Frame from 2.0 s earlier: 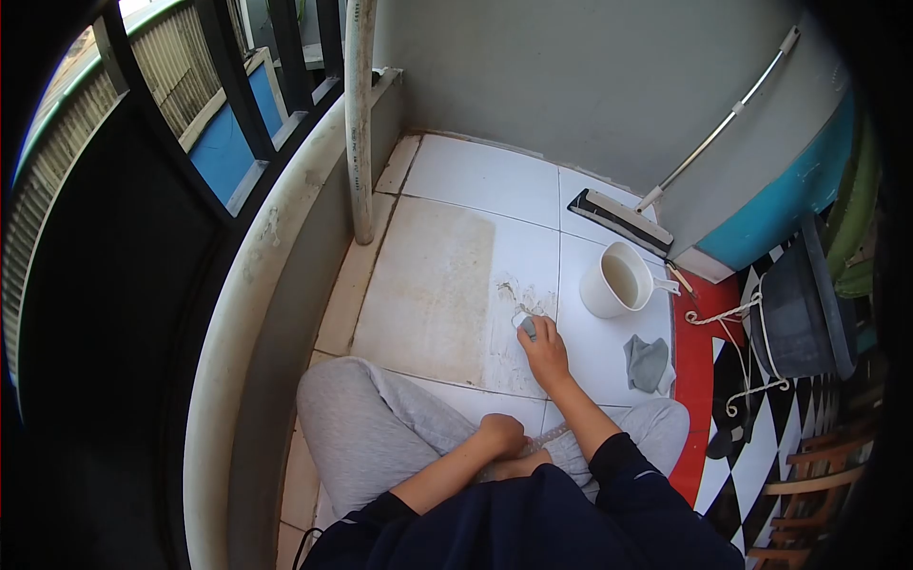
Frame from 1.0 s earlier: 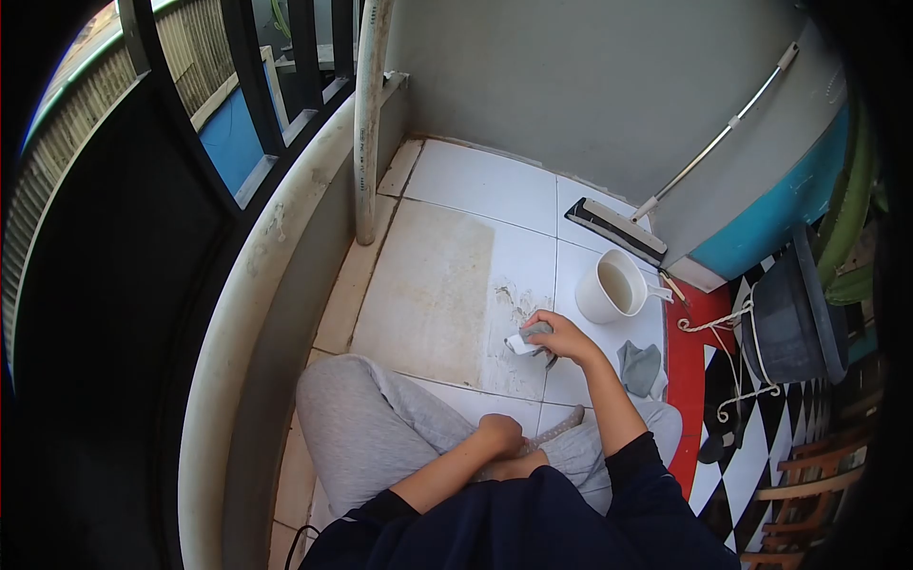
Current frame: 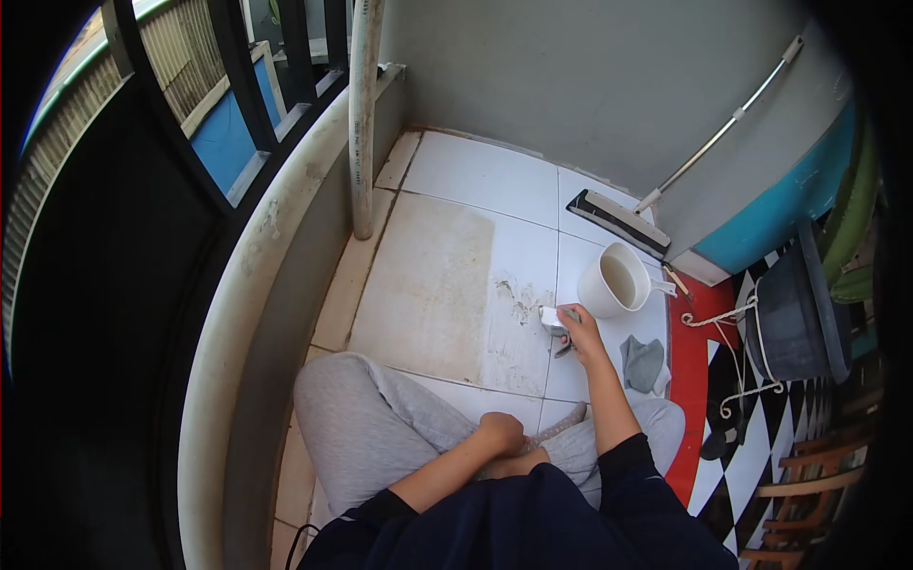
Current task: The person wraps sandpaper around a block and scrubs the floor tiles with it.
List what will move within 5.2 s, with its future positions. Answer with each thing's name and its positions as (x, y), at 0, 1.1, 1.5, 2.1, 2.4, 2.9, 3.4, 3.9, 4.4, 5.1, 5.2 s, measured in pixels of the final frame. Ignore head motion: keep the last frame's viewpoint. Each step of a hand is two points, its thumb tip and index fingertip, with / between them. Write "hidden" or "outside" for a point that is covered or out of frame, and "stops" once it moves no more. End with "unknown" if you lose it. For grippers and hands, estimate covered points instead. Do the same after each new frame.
white block wrapped in grey sandpaper: (555, 322) (525, 341) (523, 337) (528, 300) (520, 301) (510, 328) (510, 299) (510, 290) (504, 286) (501, 292) (505, 302)
right hand: (557, 306)/(557, 305) (523, 340)/(529, 331) (524, 338)/(528, 331) (524, 296)/(529, 293) (516, 303)/(519, 297) (507, 327)/(509, 321) (507, 297)/(509, 293) (510, 289)/(512, 282) (506, 279)/(509, 276) (503, 292)/(505, 286) (505, 296)/(507, 290)

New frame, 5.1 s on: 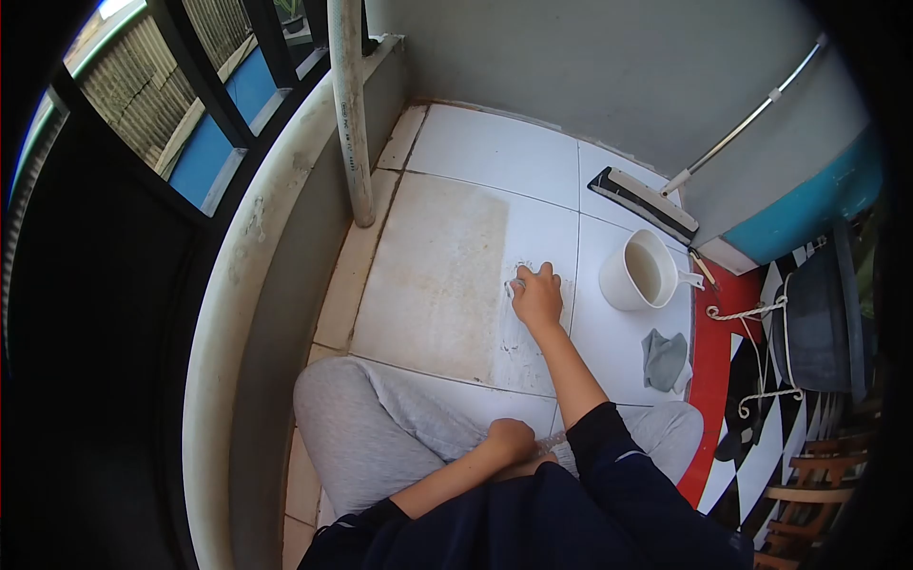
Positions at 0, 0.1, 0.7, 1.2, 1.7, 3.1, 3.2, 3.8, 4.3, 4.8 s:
white block wrapped in grey sandpaper: (515, 285) (519, 296) (549, 286) (546, 281) (536, 308) (558, 294) (556, 326) (565, 323) (563, 309) (540, 314)
right hand: (517, 285)/(519, 278) (519, 289)/(521, 283) (547, 279)/(553, 277) (546, 279)/(550, 274) (532, 305)/(537, 300) (559, 289)/(564, 285) (556, 324)/(561, 319) (565, 319)/(571, 314) (565, 304)/(570, 298) (544, 309)/(546, 303)

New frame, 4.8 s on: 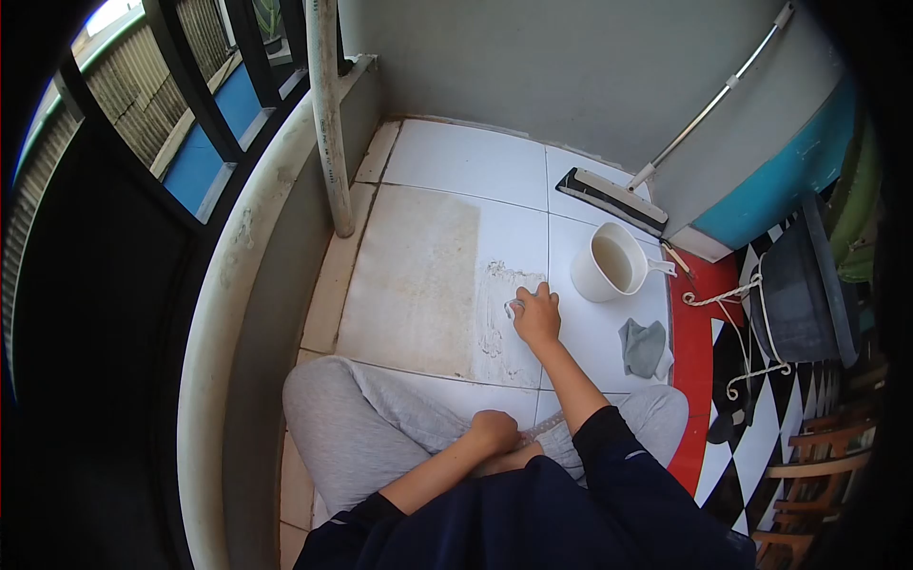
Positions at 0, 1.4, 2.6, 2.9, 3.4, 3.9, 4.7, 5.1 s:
white block wrapped in grey sandpaper: (514, 308) (530, 325) (539, 343) (552, 331) (559, 346) (542, 324) (541, 331) (540, 334)
right hand: (517, 303)/(519, 298) (532, 329)/(536, 313) (521, 348)/(524, 339) (559, 328)/(555, 317) (567, 330)/(563, 329) (541, 324)/(546, 310) (543, 339)/(545, 325) (544, 344)/(544, 332)

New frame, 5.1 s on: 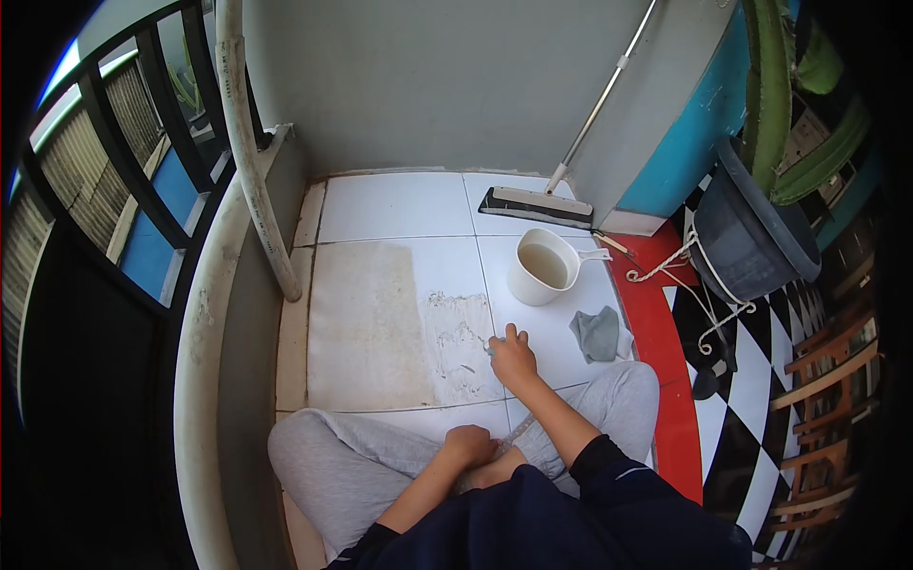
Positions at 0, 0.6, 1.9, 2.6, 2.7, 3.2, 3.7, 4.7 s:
white block wrapped in grey sandpaper: (491, 348) (492, 366) (480, 341) (477, 362) (471, 367) (474, 363) (506, 375) (492, 367)
left hand: (501, 438)/(480, 443) (500, 439)/(480, 444) (500, 438)/(480, 444) (501, 440)/(481, 444) (502, 440)/(482, 444) (500, 440)/(480, 444) (497, 417)/(482, 421) (503, 419)/(493, 421)
right hand: (497, 356)/(493, 345) (497, 370)/(495, 367) (482, 341)/(481, 332) (477, 362)/(478, 349) (474, 371)/(471, 361) (477, 364)/(472, 352) (513, 360)/(511, 352) (502, 360)/(499, 352)

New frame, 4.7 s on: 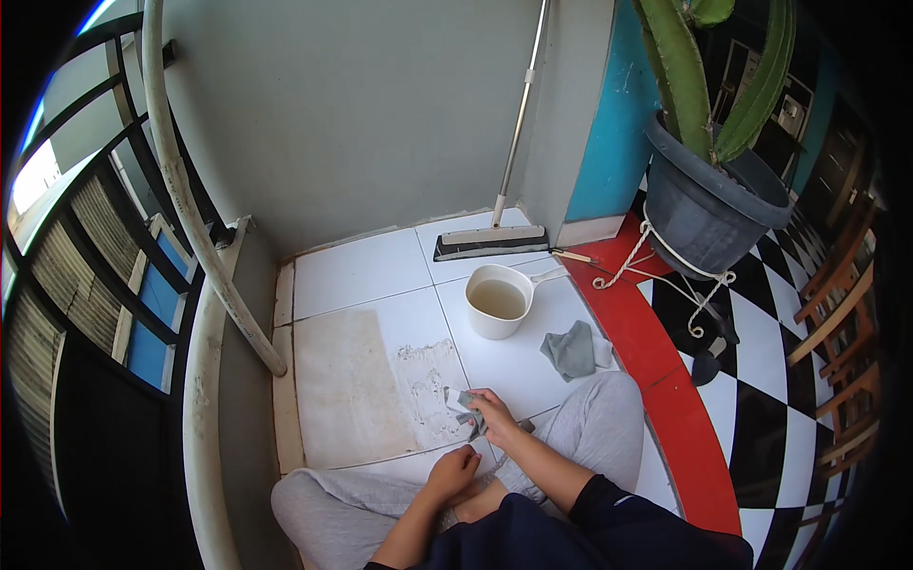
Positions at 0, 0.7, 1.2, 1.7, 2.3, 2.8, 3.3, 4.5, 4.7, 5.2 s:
white block wrapped in grey sandpaper: (462, 406) (466, 398) (466, 399) (467, 410) (459, 408) (463, 403) (459, 412) (449, 403) (436, 374) (436, 377)
right hand: (470, 399)/(467, 391) (479, 396)/(476, 387) (479, 392)/(468, 388) (474, 399)/(470, 387) (472, 408)/(463, 395) (466, 393)/(468, 391) (457, 413)/(459, 399) (449, 406)/(450, 396) (436, 370)/(438, 361) (434, 377)/(438, 367)

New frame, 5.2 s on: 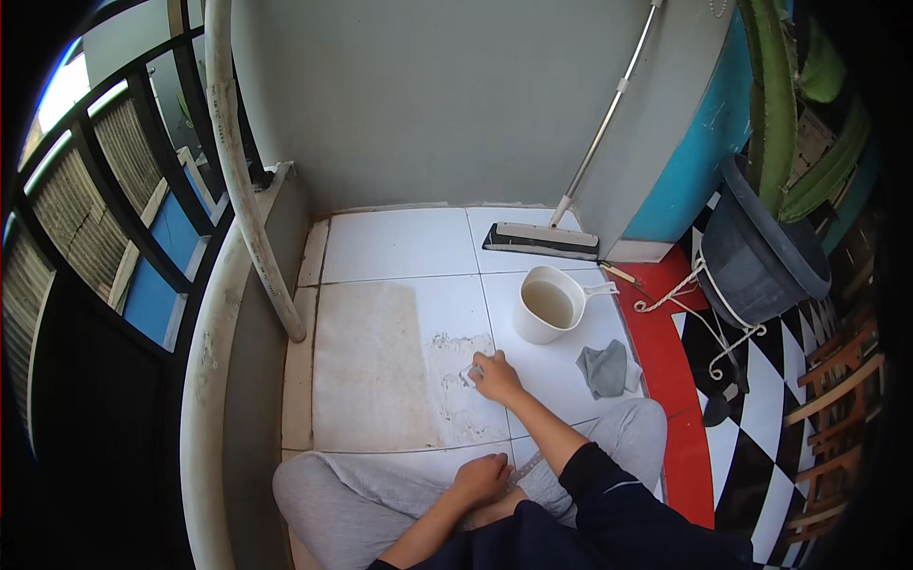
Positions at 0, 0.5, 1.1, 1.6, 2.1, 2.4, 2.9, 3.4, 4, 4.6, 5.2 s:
white block wrapped in grey sandpaper: (472, 373) (468, 406) (466, 405) (443, 328) (463, 406) (445, 356) (441, 338) (454, 403) (462, 394) (478, 366) (468, 399)
left hand: (510, 464)/(500, 465) (503, 462)/(491, 463) (500, 460)/(489, 462) (501, 461)/(489, 465) (497, 473)/(485, 475) (496, 468)/(482, 463) (496, 479)/(483, 472) (493, 480)/(484, 474) (507, 471)/(492, 466) (505, 461)/(491, 462) (502, 462)/(490, 462)
right hand: (470, 372)/(476, 363) (469, 411)/(473, 394) (468, 408)/(469, 393) (440, 324)/(447, 314) (462, 410)/(468, 396) (443, 353)/(451, 342) (435, 335)/(444, 326) (451, 404)/(459, 392) (459, 394)/(466, 382) (472, 363)/(485, 353) (464, 399)/(470, 384)

